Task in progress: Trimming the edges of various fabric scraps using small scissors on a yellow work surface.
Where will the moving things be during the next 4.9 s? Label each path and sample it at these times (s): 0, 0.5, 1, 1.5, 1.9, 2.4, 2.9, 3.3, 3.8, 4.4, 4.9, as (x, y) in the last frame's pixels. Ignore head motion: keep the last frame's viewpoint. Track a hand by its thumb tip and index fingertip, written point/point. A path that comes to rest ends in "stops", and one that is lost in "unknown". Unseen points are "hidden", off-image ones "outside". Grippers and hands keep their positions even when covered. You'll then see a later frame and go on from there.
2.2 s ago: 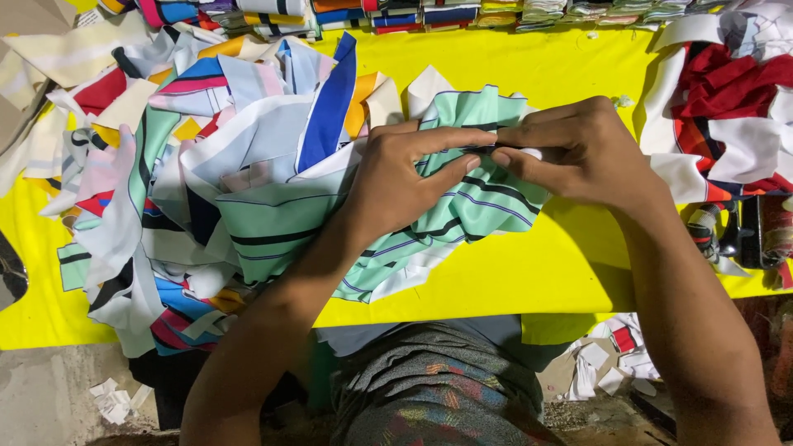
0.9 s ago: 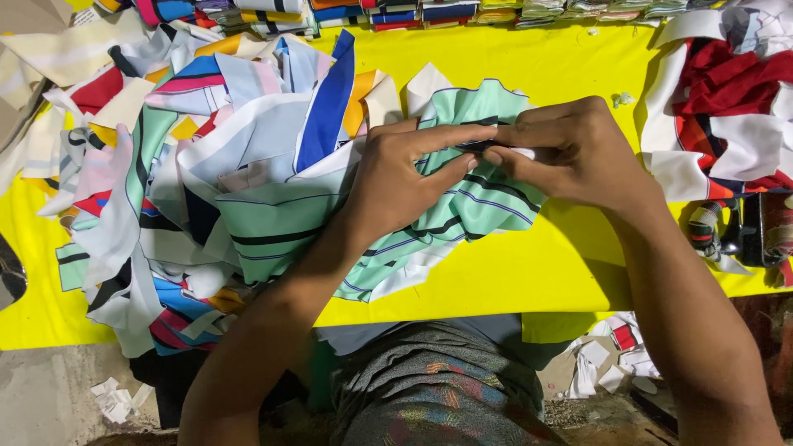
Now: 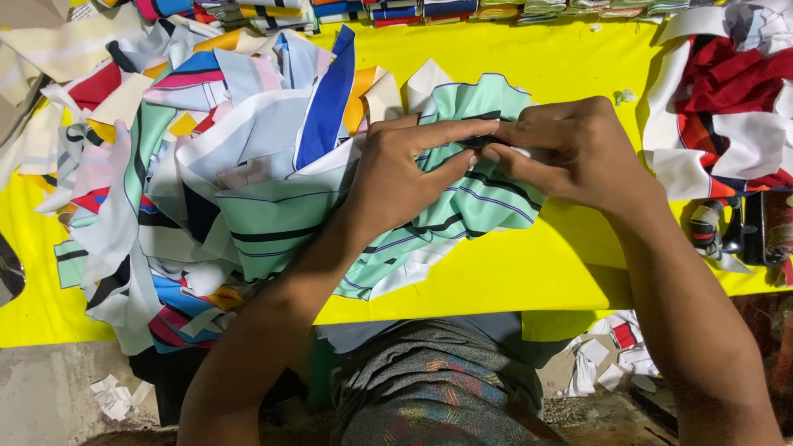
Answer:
mint green striped fabric: (415, 223) (415, 222) (415, 223) (415, 220) (416, 221) (397, 201) (427, 224) (419, 219) (415, 218) stops
small white-handled thread snips: (503, 147) (501, 148) (500, 148) (517, 146) (547, 127) (600, 108) (603, 95) (584, 101) (538, 89) (520, 119) (510, 143)
left hand: (472, 152)/(489, 119) (471, 154)/(489, 119) (472, 153)/(488, 119) (466, 153)/(484, 109) (472, 159)/(477, 59) (402, 153)/(410, 123) (493, 129)/(481, 115) (468, 129)/(488, 106) (441, 117)/(478, 98) (465, 139)/(467, 118) (454, 136)/(464, 105)
right hand: (490, 156)/(484, 143) (485, 156)/(485, 147) (482, 159)/(482, 149) (508, 153)/(495, 143) (503, 140)/(506, 135) (546, 131)/(564, 124) (552, 107)/(573, 109) (535, 111)/(556, 119) (507, 94)/(504, 86) (522, 121)/(497, 118) (511, 154)/(502, 138)

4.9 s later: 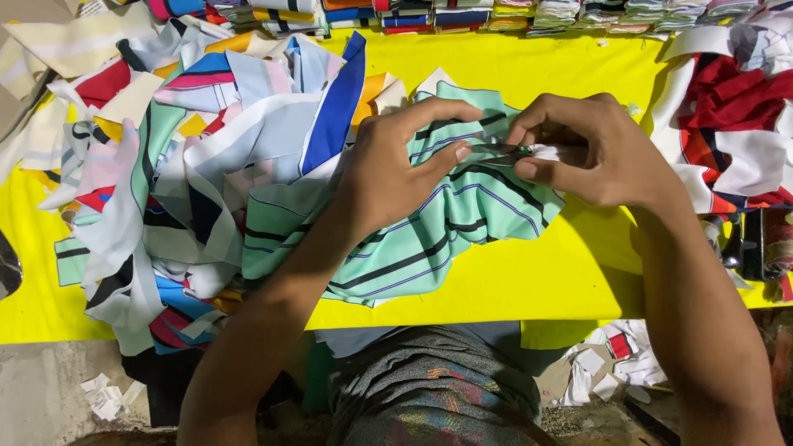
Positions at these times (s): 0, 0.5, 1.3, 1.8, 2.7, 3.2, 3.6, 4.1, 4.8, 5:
left hand: (466, 146)/(477, 115) (467, 151)/(476, 120) (480, 158)/(489, 125) stops

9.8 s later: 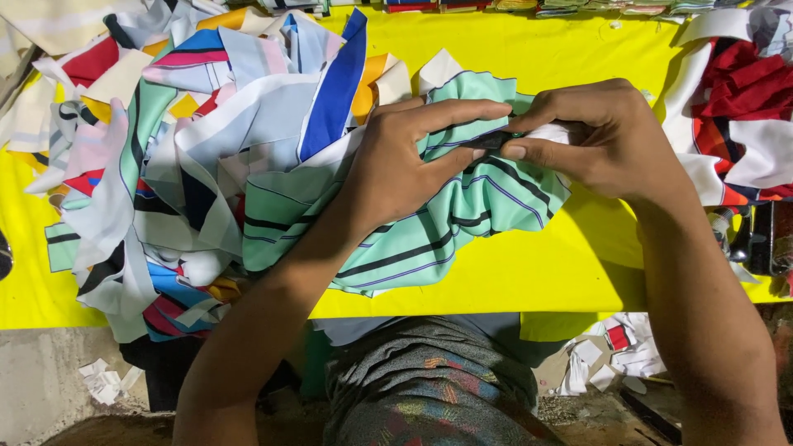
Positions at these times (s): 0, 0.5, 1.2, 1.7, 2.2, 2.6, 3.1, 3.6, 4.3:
small white-handled thread snips: (519, 136) (521, 132) (514, 141) (514, 141) (519, 140) (517, 140) (513, 142) (515, 143) (559, 117)
left hand: (482, 147)/(501, 105) (482, 146)/(499, 98) (477, 150)/(503, 100) (476, 149)/(502, 100) (479, 147)/(503, 97) (479, 150)/(502, 96) (475, 150)/(504, 98) (478, 149)/(503, 97) (479, 128)/(498, 85)
right hand: (506, 153)/(508, 139) (509, 150)/(516, 134) (501, 158)/(506, 145) (500, 158)/(505, 141) (511, 159)/(509, 142) (506, 156)/(509, 140) (500, 158)/(504, 145) (505, 158)/(508, 146) (568, 114)/(539, 111)

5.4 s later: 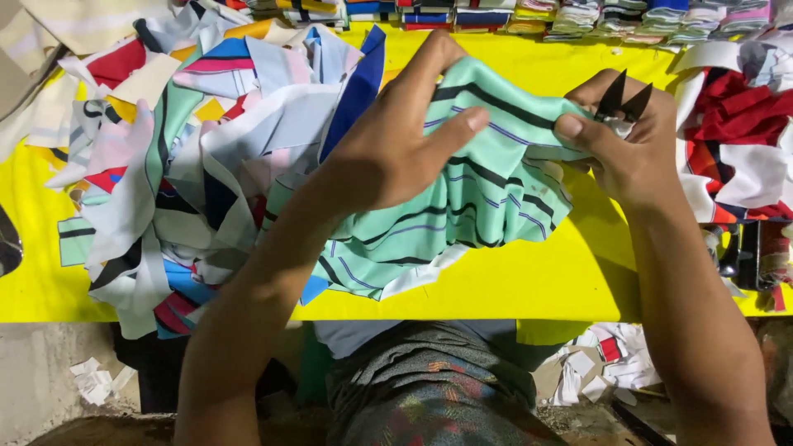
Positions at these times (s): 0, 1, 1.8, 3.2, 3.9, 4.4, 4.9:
small white-handled thread snips: (615, 118) (738, 57) (526, 139) stops
left hand: (484, 112)/(478, 84) (470, 120)/(496, 108) (488, 135)/(498, 103) (492, 144)/(504, 118) stops
right hand: (566, 120)/(572, 123) (662, 31)/outside (522, 154)/(503, 138) (513, 152)/(508, 136) (511, 151)/(508, 136) stops

